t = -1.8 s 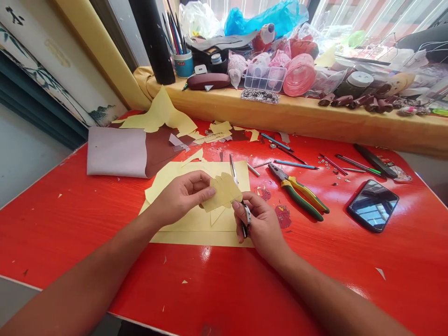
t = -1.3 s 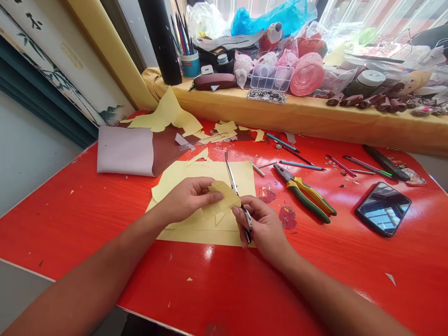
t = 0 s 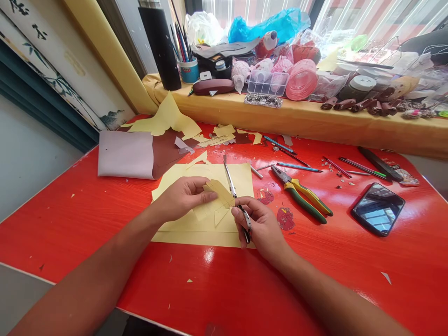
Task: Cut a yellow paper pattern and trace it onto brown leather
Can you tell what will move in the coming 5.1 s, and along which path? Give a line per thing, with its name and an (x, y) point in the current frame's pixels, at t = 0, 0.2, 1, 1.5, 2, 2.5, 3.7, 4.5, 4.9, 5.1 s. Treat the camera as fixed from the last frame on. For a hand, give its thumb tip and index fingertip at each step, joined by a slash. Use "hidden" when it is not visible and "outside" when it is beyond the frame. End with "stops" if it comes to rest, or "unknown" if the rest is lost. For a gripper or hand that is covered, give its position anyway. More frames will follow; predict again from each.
metal scissors with black handles: (235, 199) (235, 199) (235, 199) (236, 199) (236, 200) (235, 200) (240, 197) (219, 204) (214, 211) (213, 212)
small yellow paper pattern piece: (220, 195) (220, 195) (219, 198) (219, 199) (219, 199) (216, 192) (222, 203) (190, 155) (187, 153) (190, 157)
left hand: (219, 196)/(218, 197) (219, 196)/(219, 198) (221, 199)/(221, 200) (221, 198)/(220, 200) (219, 198)/(216, 201) (214, 189)/(215, 191) (225, 206)/(217, 208) (181, 149)/(180, 153) (175, 146)/(176, 152) (179, 149)/(180, 155)
right hand: (231, 207)/(233, 209) (230, 207)/(232, 209) (229, 209)/(232, 212) (229, 209)/(232, 213) (228, 209)/(231, 213) (229, 209)/(230, 214) (233, 203)/(235, 207) (223, 227)/(216, 207) (218, 237)/(210, 214) (217, 239)/(209, 213)

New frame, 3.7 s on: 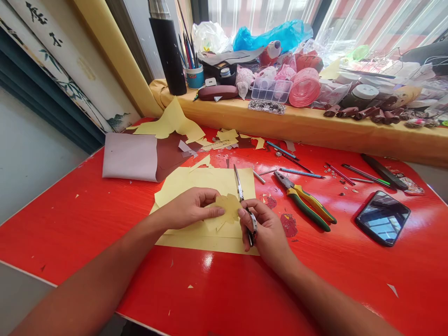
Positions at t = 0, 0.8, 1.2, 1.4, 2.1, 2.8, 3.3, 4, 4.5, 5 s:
metal scissors with black handles: (243, 203) (222, 209) (217, 216) stops
small yellow paper pattern piece: (225, 208) (194, 159) (191, 157) (195, 161) (199, 166) (201, 167) (203, 168) stops
left hand: (228, 211)/(220, 213) (186, 153)/(185, 156) (181, 150)/(180, 156) (184, 153)/(184, 158) (189, 157)/(189, 161) (191, 159)/(191, 164) (191, 160)/(191, 164) (193, 161)/(192, 166) stops
right hand: (236, 208)/(238, 212) (226, 232)/(219, 211) (221, 243)/(213, 218) (221, 245)/(212, 218) (226, 245)/(215, 216) (226, 244)/(218, 215) (224, 243)/(218, 215) (225, 243)/(217, 217) stops

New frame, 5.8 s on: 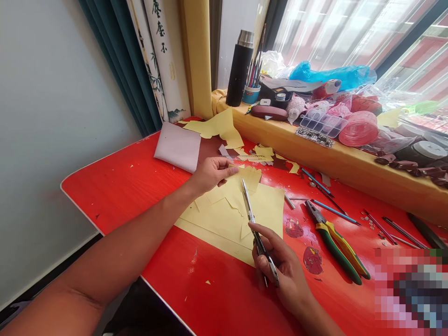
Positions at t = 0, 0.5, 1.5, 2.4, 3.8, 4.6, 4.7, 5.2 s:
metal scissors with black handles: (252, 222) (253, 222) (256, 221) (255, 222) (256, 221) (272, 217) (275, 217) (281, 222)
small yellow paper pattern piece: (248, 178) (248, 179) (247, 177) (247, 178) (247, 178) (255, 181) (260, 191) (271, 216)
left hand: (243, 168)/(235, 172) (243, 169)/(235, 172) (243, 169)/(235, 172) (244, 170)/(235, 172) (245, 171)/(234, 173) (251, 175)/(242, 176) (256, 183)/(248, 183) (270, 215)/(260, 213)
right hand: (257, 249)/(248, 228) (258, 248)/(248, 227) (259, 245)/(251, 225) (257, 245)/(250, 227) (258, 244)/(250, 227) (269, 228)/(260, 224) (271, 226)/(262, 222) (276, 223)/(269, 228)

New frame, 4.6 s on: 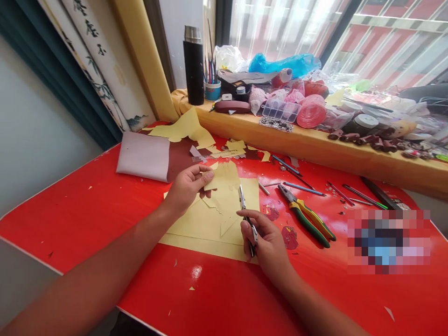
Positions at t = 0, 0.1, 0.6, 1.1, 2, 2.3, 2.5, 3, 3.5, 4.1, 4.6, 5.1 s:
metal scissors with black handles: (244, 208) (247, 208) (253, 211) (247, 206) (249, 205) (249, 205) (249, 206) (251, 207) stops
small yellow paper pattern piece: (225, 177) (230, 186) (243, 208) (236, 209) (235, 209) (235, 209) (236, 210) (236, 213) (236, 215) stops
left hand: (218, 172)/(213, 175) (224, 179)/(219, 180) (241, 207)/(234, 207) (238, 204)/(236, 211) (240, 202)/(232, 210) (240, 202)/(233, 210) (240, 204)/(238, 208) (240, 205)/(236, 211) (239, 207)/(233, 213) (238, 206)/(234, 213) (239, 206)/(231, 213) (239, 209)/(235, 217)
right hand: (241, 220)/(236, 217) (243, 217)/(238, 215) (247, 214)/(244, 220) (242, 217)/(241, 224) (245, 215)/(245, 220) (244, 215)/(246, 221) (245, 216)/(245, 221) (248, 215)/(247, 219) (250, 213)/(249, 216) stops

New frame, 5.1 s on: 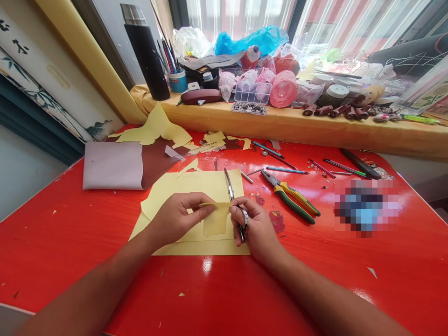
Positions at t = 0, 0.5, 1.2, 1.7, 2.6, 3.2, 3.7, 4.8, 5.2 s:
metal scissors with black handles: (232, 199) (233, 198) (230, 198) (229, 198) (231, 201) (210, 210) (206, 216) stops
small yellow paper pattern piece: (216, 215) (209, 207) (213, 211) (212, 209) (214, 203) (179, 165) (180, 165) (188, 171) (190, 171)
left hand: (216, 206)/(215, 213) (208, 197)/(203, 206) (213, 201)/(206, 211) (213, 196)/(204, 206) (211, 199)/(206, 206) (171, 160)/(171, 164) (172, 162)/(171, 164) (181, 166)/(179, 169) (181, 166)/(180, 169)
right hand: (228, 206)/(230, 209) (232, 202)/(233, 206) (229, 203)/(229, 207) (224, 208)/(229, 211) (225, 206)/(230, 212) (217, 227)/(211, 217) (212, 238)/(206, 224) (208, 240)/(204, 226) (207, 240)/(203, 227)

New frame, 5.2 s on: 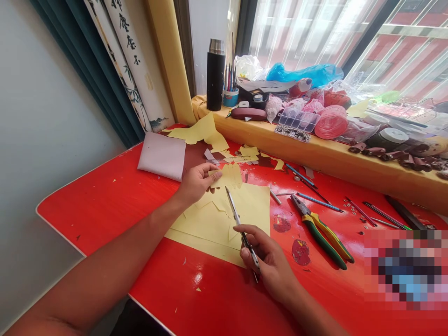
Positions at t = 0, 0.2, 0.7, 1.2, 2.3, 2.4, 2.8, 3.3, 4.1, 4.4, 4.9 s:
metal scissors with black handles: (238, 223) (240, 222) (253, 218) (256, 221) (257, 216) (255, 215) (254, 215) (258, 215) (246, 217) (239, 219) (234, 223)
small yellow paper pattern piece: (230, 177) (233, 180) (245, 202) (246, 219) (241, 224) (241, 224) (240, 218) (245, 231) (226, 171) (222, 167) (225, 174)
left hand: (226, 171)/(219, 173) (228, 174)/(222, 178) (241, 194)/(235, 197) (247, 209)/(239, 210) (249, 227)/(239, 225) (249, 222)/(237, 220) (245, 222)/(237, 221) (246, 236)/(231, 232) (224, 167)/(216, 170) (218, 163)/(211, 167) (221, 166)/(215, 171)
right hand: (238, 245)/(231, 232) (241, 241)/(234, 230) (253, 223)/(248, 218) (249, 227)/(248, 234) (252, 224)/(254, 229) (250, 225)/(252, 229) (253, 225)/(248, 226) (254, 223)/(255, 228) (249, 233)/(241, 225) (249, 245)/(236, 226) (242, 253)/(231, 233)

